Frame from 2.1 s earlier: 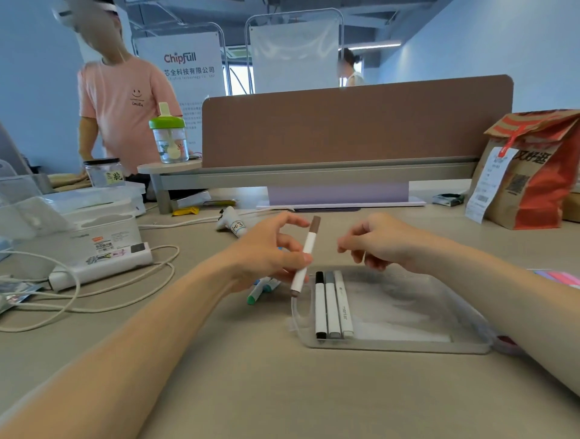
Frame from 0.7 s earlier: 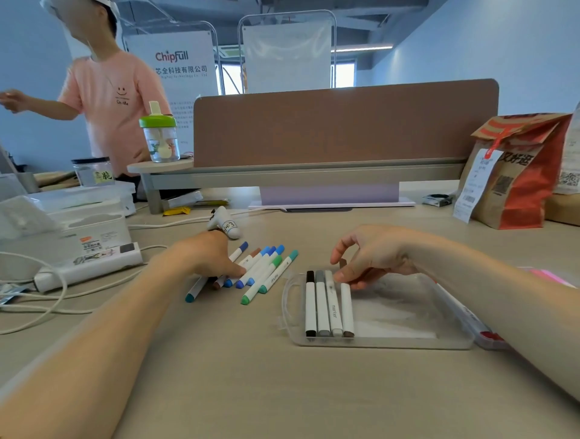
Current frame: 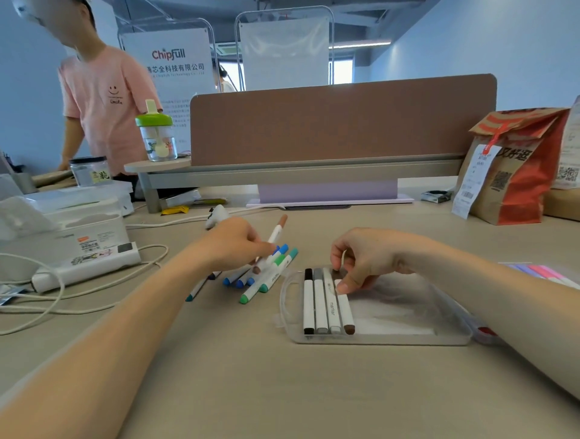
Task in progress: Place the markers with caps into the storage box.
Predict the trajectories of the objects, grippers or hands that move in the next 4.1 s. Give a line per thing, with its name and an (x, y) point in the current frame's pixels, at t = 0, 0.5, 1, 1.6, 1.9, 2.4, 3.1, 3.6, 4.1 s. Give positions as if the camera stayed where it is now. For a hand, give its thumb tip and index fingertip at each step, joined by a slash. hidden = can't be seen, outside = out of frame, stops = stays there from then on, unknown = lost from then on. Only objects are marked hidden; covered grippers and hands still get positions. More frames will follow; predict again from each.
white marker with light brown cap: (273, 238) (323, 254) (360, 288) (357, 304) stops
white marker with dark teal cap: (198, 288) (198, 288) (198, 288) (198, 288) (198, 288) (198, 288) (198, 288) (205, 275) (253, 238)
white marker with navy blue cap: (216, 274) (216, 274) (216, 274) (216, 274) (216, 274) (232, 267) (246, 261) (244, 266) (244, 266)
left hand: (277, 243)/(262, 262) (329, 247)/(316, 274) (341, 285)/(329, 274) (357, 297)/(333, 267) (364, 298)/(336, 266) (320, 249)/(299, 243) (255, 266)/(249, 257) (218, 273)/(200, 271) (268, 258)/(255, 260)
right hand: (338, 294)/(336, 272) (326, 238)/(322, 236) (347, 267)/(337, 252) (345, 278)/(341, 259) (344, 284)/(343, 266) (336, 279)/(348, 274) (331, 271)/(345, 272) stops

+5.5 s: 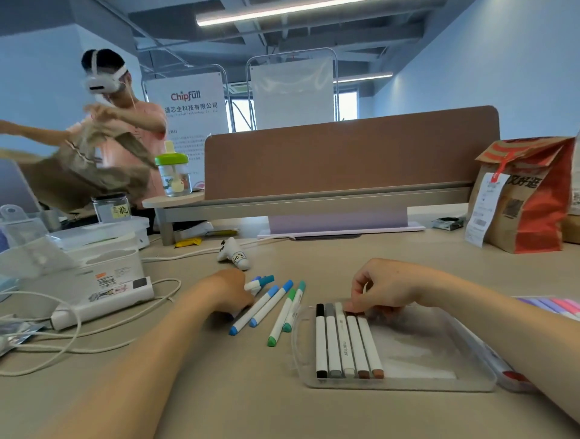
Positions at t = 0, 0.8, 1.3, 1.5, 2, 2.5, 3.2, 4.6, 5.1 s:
white marker with dark teal cap: (252, 286) (308, 263) (321, 272) (326, 281) (329, 284) (330, 286) (331, 282) (269, 254) (314, 276)
white marker with navy blue cap: hidden (324, 258) (389, 332) (386, 330) (377, 329) (381, 342) stops
white marker with royal blue cap: (251, 293) (324, 274) (328, 296) (332, 310) (335, 311) (335, 312) (367, 297) (393, 343) (392, 340)
left hand: (254, 294)/(241, 298) (329, 265)/(329, 282) (335, 275)/(340, 279) (341, 285)/(340, 290) (342, 288)/(342, 293) (345, 290)/(345, 293) (349, 280)/(353, 305) (271, 245)/(283, 247) (313, 267)/(320, 264)
right hand: (342, 305)/(357, 307) (335, 244)/(328, 233) (363, 285)/(370, 287) (360, 285)/(369, 287) (361, 304)/(364, 288) (362, 316)/(362, 294) (364, 262)/(358, 256) (374, 320)/(374, 303) (353, 275)/(346, 268)

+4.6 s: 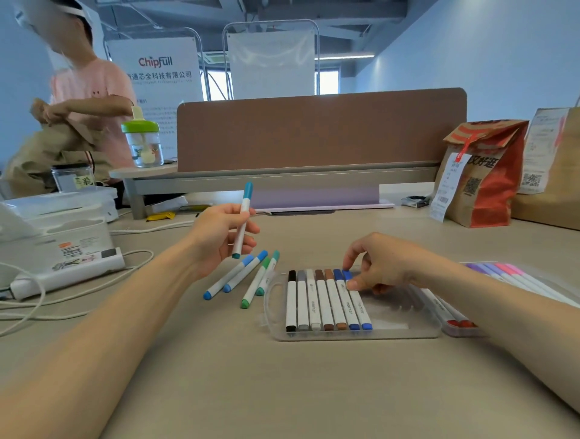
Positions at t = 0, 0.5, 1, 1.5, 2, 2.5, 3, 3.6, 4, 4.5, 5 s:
white marker with dark teal cap: (243, 220) (286, 239) (350, 263) (367, 297) stops
white marker with light blue cap: (246, 271) (246, 271) (246, 271) (246, 271) (247, 262) (318, 233) (371, 256) (378, 295) (379, 299) stops
white marker with sky blue cap: (228, 277) (228, 277) (228, 277) (222, 284) (233, 268) (301, 243) (310, 257) (314, 269) (314, 268) (323, 270) (389, 294)
left hand: (245, 214)/(258, 216) (286, 233)/(293, 231) (272, 232)/(256, 247) (251, 276)/(226, 285) (253, 268)/(234, 276) (318, 249)/(309, 267) (326, 259)/(326, 269) (330, 268)/(327, 275) (328, 267)/(329, 273) (336, 271)/(339, 268) (327, 303)/(329, 278)
right hand: (342, 283)/(342, 268) (323, 241)/(317, 235) (352, 235)/(349, 235) (356, 274)/(352, 260) (352, 281)/(356, 266) (328, 223)/(325, 202) (360, 240)/(354, 230) (366, 277)/(358, 258) (361, 283)/(360, 260) (320, 241)/(316, 221) (371, 271)/(368, 260)

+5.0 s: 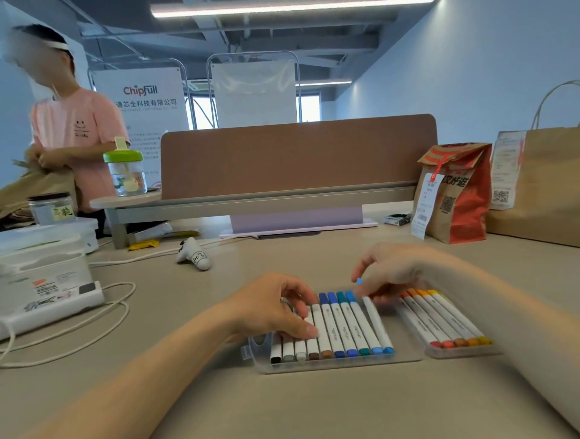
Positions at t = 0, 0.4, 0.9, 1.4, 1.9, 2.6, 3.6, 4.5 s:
white marker with mint green cap: (255, 301) (255, 301) (255, 301) (240, 305) (257, 270) (359, 235) (381, 300) (378, 298)
white marker with green cap: (234, 322) (234, 322) (237, 319) (225, 307) (242, 279) (366, 233) (355, 248) (310, 264)
left hand: (314, 330)/(316, 303) (304, 307)/(302, 290) (260, 300)/(238, 309) (237, 314)/(223, 316) (257, 281)/(250, 288) (360, 255)/(358, 257) (363, 246)/(360, 226) (343, 274)/(341, 277)
right hand: (357, 294)/(353, 282) (359, 302)/(357, 281) (363, 311)/(367, 297) (364, 313)/(368, 299) (338, 283)/(345, 286) (352, 221)/(348, 200) (369, 281)/(361, 261) (367, 280)/(359, 262)

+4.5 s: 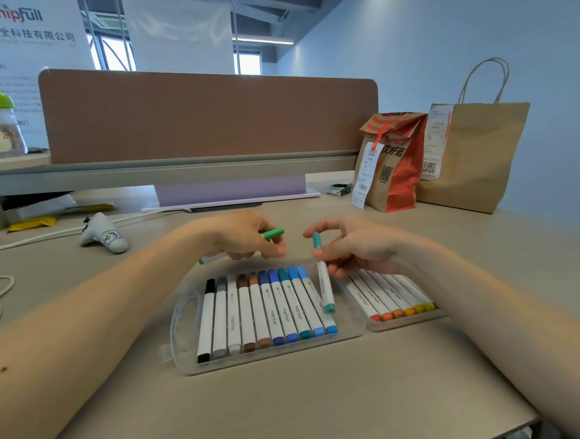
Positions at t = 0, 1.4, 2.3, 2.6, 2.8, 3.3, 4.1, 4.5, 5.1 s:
white marker with royal blue cap: (282, 306) (282, 306) (282, 306) (282, 306) (282, 306) (282, 306) (282, 306) (282, 306) (290, 287)
white marker with light blue cap: (305, 301) (305, 301) (297, 303) (311, 279) (316, 266) (335, 259) (337, 262) (336, 264) (333, 267)
white marker with sky blue cap: (316, 300) (320, 307) (312, 305) (321, 281) (326, 268) (346, 262) (349, 267) (349, 269) (347, 272)
white marker with mint green cap: (323, 272) (290, 289) (284, 292) (299, 287) (303, 284) (307, 280) (311, 288) stops
white marker with green cap: (245, 245) (242, 254) (240, 256) (245, 250) (250, 252) (264, 246) (283, 234) (275, 240) (250, 250)
left hand: (286, 250)/(284, 253) (274, 261)/(274, 262) (273, 261)/(274, 262) (280, 254)/(280, 258) (284, 250)/(285, 256) (300, 244)/(295, 251) (313, 259)/(295, 250) (284, 249)/(285, 254) (283, 248)/(276, 258)
right hand: (311, 255)/(303, 236) (292, 287)/(295, 255) (287, 287)/(284, 258) (307, 268)/(302, 244) (315, 255)/(306, 245) (332, 251)/(330, 248) (330, 251)/(320, 244) (329, 252)/(319, 245) (326, 254)/(317, 242)

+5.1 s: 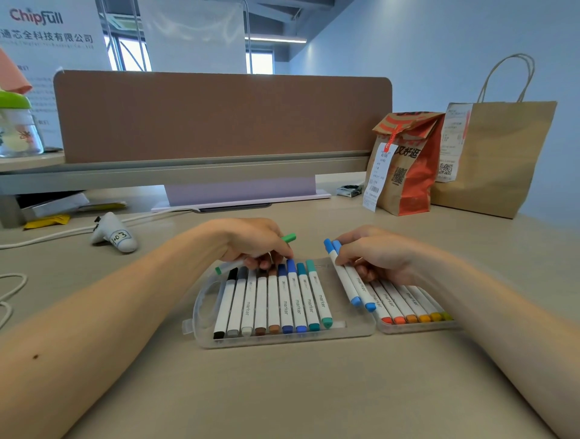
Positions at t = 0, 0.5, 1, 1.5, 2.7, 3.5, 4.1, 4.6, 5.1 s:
white marker with royal blue cap: (296, 296) (297, 295) (295, 296) (280, 278) (250, 289) (259, 295) (251, 303) (248, 286) (254, 288)
white marker with light blue cap: (343, 272) (341, 273) (341, 273) (340, 274) (333, 279) (299, 295) (301, 303) (296, 296) (297, 298)
white marker with sky blue cap: (356, 279) (355, 280) (355, 279) (354, 281) (345, 287) (346, 276) (337, 295) (340, 310) (351, 288)
white marker with green cap: (257, 253) (259, 252) (261, 252) (257, 244) (234, 243) (246, 246) (281, 240) (239, 241) (247, 248)
left hand: (290, 252)/(283, 262) (298, 253)/(293, 260) (296, 255)/(292, 258) (294, 234)/(291, 242) (274, 251)/(267, 252) (288, 256)/(280, 255) (299, 273)/(287, 257) (280, 253)/(274, 247) (282, 253)/(280, 254)
right hand: (335, 259)/(325, 246) (335, 260)/(324, 247) (334, 260)/(324, 244) (332, 261)/(323, 248) (321, 268)/(313, 248) (314, 257)/(315, 247) (301, 281)/(305, 260) (288, 303)/(297, 266) (305, 283)/(313, 266)

